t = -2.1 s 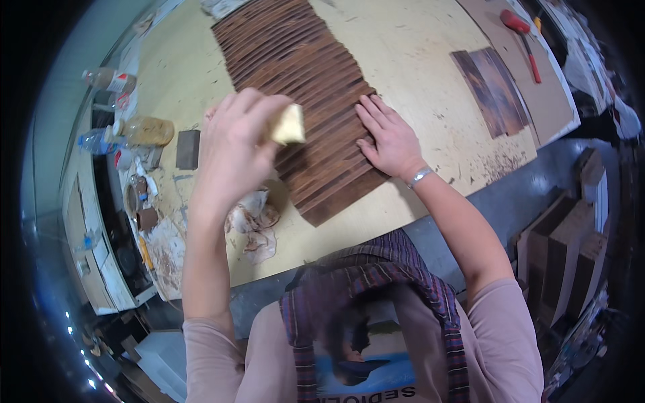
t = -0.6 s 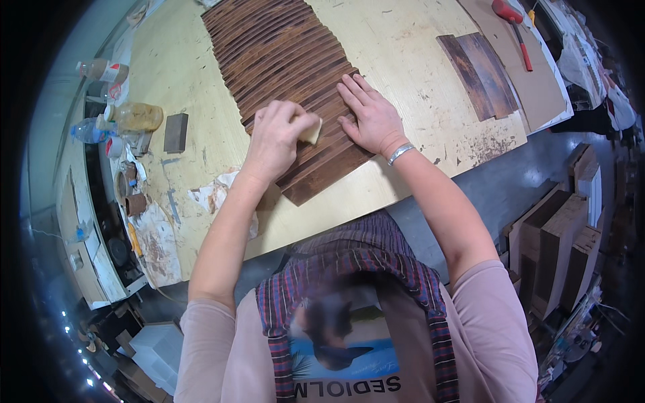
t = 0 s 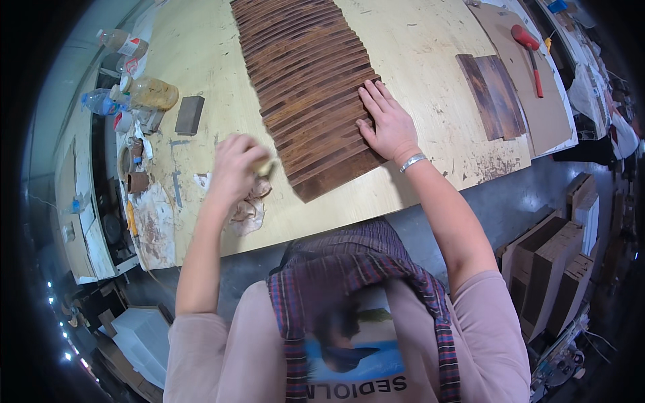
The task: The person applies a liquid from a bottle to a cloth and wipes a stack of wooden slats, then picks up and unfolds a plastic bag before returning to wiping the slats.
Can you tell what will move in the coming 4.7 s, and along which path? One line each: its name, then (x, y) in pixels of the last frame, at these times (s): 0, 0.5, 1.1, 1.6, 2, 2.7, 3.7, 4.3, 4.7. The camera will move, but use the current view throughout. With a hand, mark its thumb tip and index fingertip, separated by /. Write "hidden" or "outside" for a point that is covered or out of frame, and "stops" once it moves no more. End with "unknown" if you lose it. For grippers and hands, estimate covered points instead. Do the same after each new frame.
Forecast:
yellow sponge: (264, 159) (230, 176) (167, 189) stops
stained white cloth: (248, 204) (248, 204) (242, 140) (315, 110) (315, 120) (329, 80) (336, 71) stops
left hand: (254, 161)/(264, 155) (219, 180)/(225, 167) (260, 152)/(267, 132) (344, 144)/(359, 122) (325, 150)/(338, 129) (316, 129)/(323, 110) (324, 106)/(327, 98) (321, 107)/(326, 99) (330, 104)/(334, 98)
right hand: (361, 119)/(363, 89) (362, 120)/(364, 89) (364, 120)/(362, 88) (369, 119)/(362, 93) (370, 119)/(365, 92) (365, 88)/(366, 61) (362, 92)/(368, 71) stops

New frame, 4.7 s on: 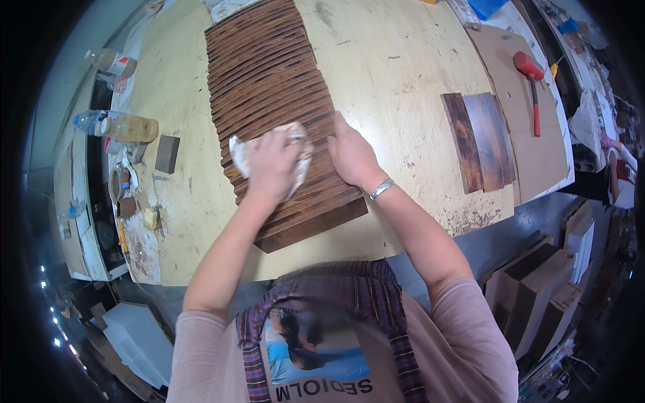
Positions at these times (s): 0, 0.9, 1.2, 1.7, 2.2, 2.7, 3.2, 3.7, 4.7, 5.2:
stained white cloth: (272, 156) (290, 113) (205, 179) (202, 184) (222, 146) (225, 198) (227, 217) (250, 195) (269, 223) (210, 233)
stack of brown wooden slats: (274, 111) (274, 111) (274, 111) (274, 117) (275, 119) (279, 125) stops
left hand: (294, 155)/(297, 149) (304, 131)/(321, 112) (213, 176)/(216, 162) (209, 184)/(211, 171) (233, 155)/(237, 145) (200, 198)/(203, 179) (223, 206)/(225, 193) (250, 213)/(254, 202) (279, 239)/(284, 230) (211, 245)/(211, 231)
right hand: (331, 140)/(342, 115) (324, 100)/(330, 88) (328, 96)/(331, 86) (329, 97)/(332, 86) (329, 97)/(332, 86) (336, 161)/(360, 114) (335, 194)/(337, 158) (335, 192)/(338, 159) (340, 182)/(341, 152) (339, 184)/(340, 153)

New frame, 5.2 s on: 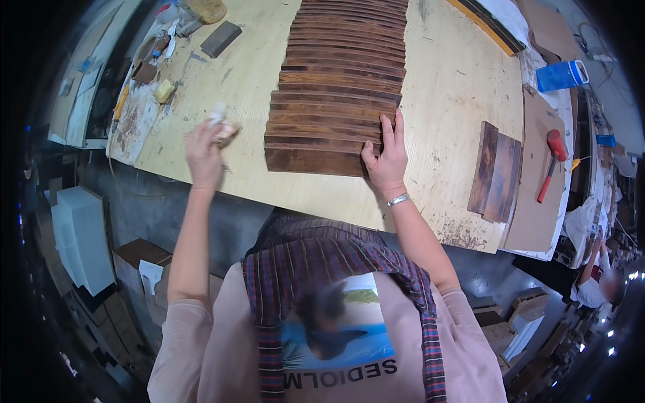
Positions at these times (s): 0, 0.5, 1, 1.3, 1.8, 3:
stained white cloth: (220, 128) (263, 127) (255, 149) (255, 151) (255, 148) (242, 53)
stack of brown wooden slats: (342, 71) (342, 71) (342, 71) (342, 71) (342, 71) (347, 42)
left hand: (213, 142)/(222, 127) (251, 144)/(260, 132) (267, 150)/(264, 125) (260, 151)/(266, 128) (263, 151)/(263, 126) (228, 44)/(233, 37)
right hand: (368, 142)/(385, 116) (342, 172)/(370, 118) (344, 173)/(371, 121) unknown

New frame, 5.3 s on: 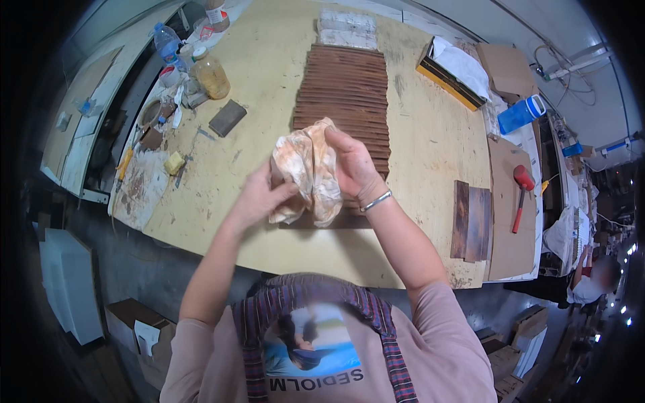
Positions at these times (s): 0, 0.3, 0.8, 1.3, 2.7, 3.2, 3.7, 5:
stained white cloth: (306, 173) (251, 173) (270, 103) (327, 91) (338, 90) (340, 89) (346, 91) (350, 75)
left hand: (290, 181)/(284, 157) (217, 162)/(230, 150) (257, 81)/(270, 76) (334, 110)/(350, 91) (353, 88)/(358, 83) (360, 88)/(364, 83) (368, 91)/(371, 88) (356, 81)/(362, 71)
right hand: (328, 129)/(311, 129) (289, 133)/(289, 137) (373, 109)/(390, 95) (372, 106)/(389, 93) (371, 104)/(386, 91) (369, 104)/(386, 92) (371, 103)/(389, 92) (380, 59)/(377, 60)

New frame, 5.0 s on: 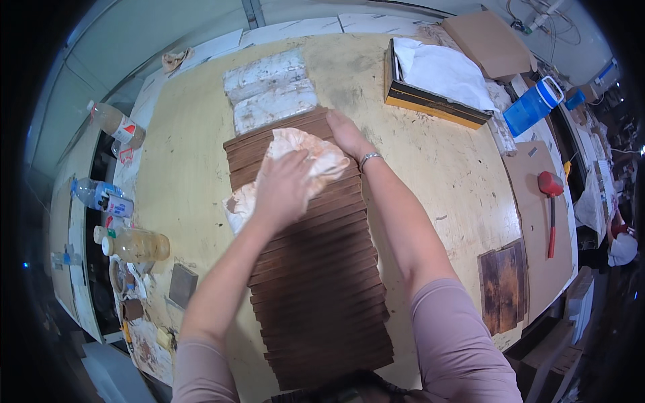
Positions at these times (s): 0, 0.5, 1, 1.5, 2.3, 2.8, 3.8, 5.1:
stained white cloth: (290, 171) (278, 155) (291, 203) (299, 167) (251, 157) (220, 190) (234, 320) (184, 312)
stack of brown wooden slats: (310, 247) (320, 249) (323, 250) (316, 255) stops
left hand: (302, 176)/(304, 154) (268, 143)/(261, 139) (339, 184)/(337, 152) (315, 162)/(319, 141) (266, 168)/(264, 144) (208, 184)/(214, 174) (181, 348)/(180, 338) (175, 312)/(171, 290)
right hand: (327, 113)/(324, 110) (346, 123)/(345, 124) (344, 125)/(340, 122) (335, 119)/(341, 120) (315, 141)/(327, 112) (320, 139)/(328, 113) (290, 259)/(286, 253) (132, 242)/(136, 218)

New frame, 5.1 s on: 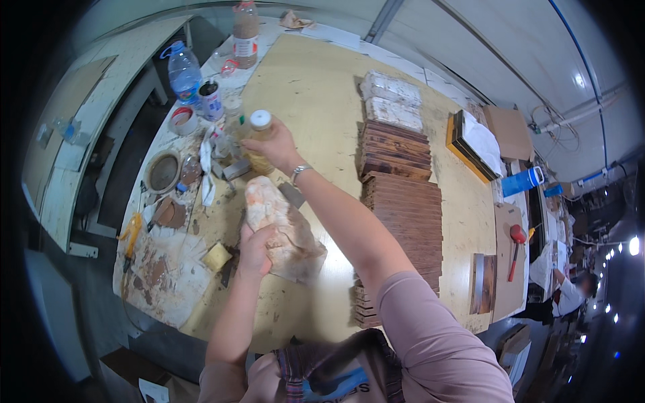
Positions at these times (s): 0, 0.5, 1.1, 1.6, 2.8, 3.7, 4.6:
stained white cloth: (282, 230) (301, 214) (311, 209) (298, 205) (396, 146) (370, 132) (313, 139)
white-capped bottle of amber oil: (261, 144) (345, 154) (367, 149) (339, 149) (339, 148) (339, 148) (311, 148)
left hand: (272, 226)/(271, 205) (293, 200)/(291, 174) (285, 176)/(305, 171) (266, 171)/(283, 166) (405, 123)/(407, 122) (376, 139)/(384, 132) (319, 122)/(311, 110)
right hand: (246, 142)/(256, 125) (314, 173)/(312, 162) (330, 171)/(335, 168) (306, 160)/(310, 155) (414, 143)/(417, 134) (416, 143)/(416, 133) (420, 165)/(422, 159)

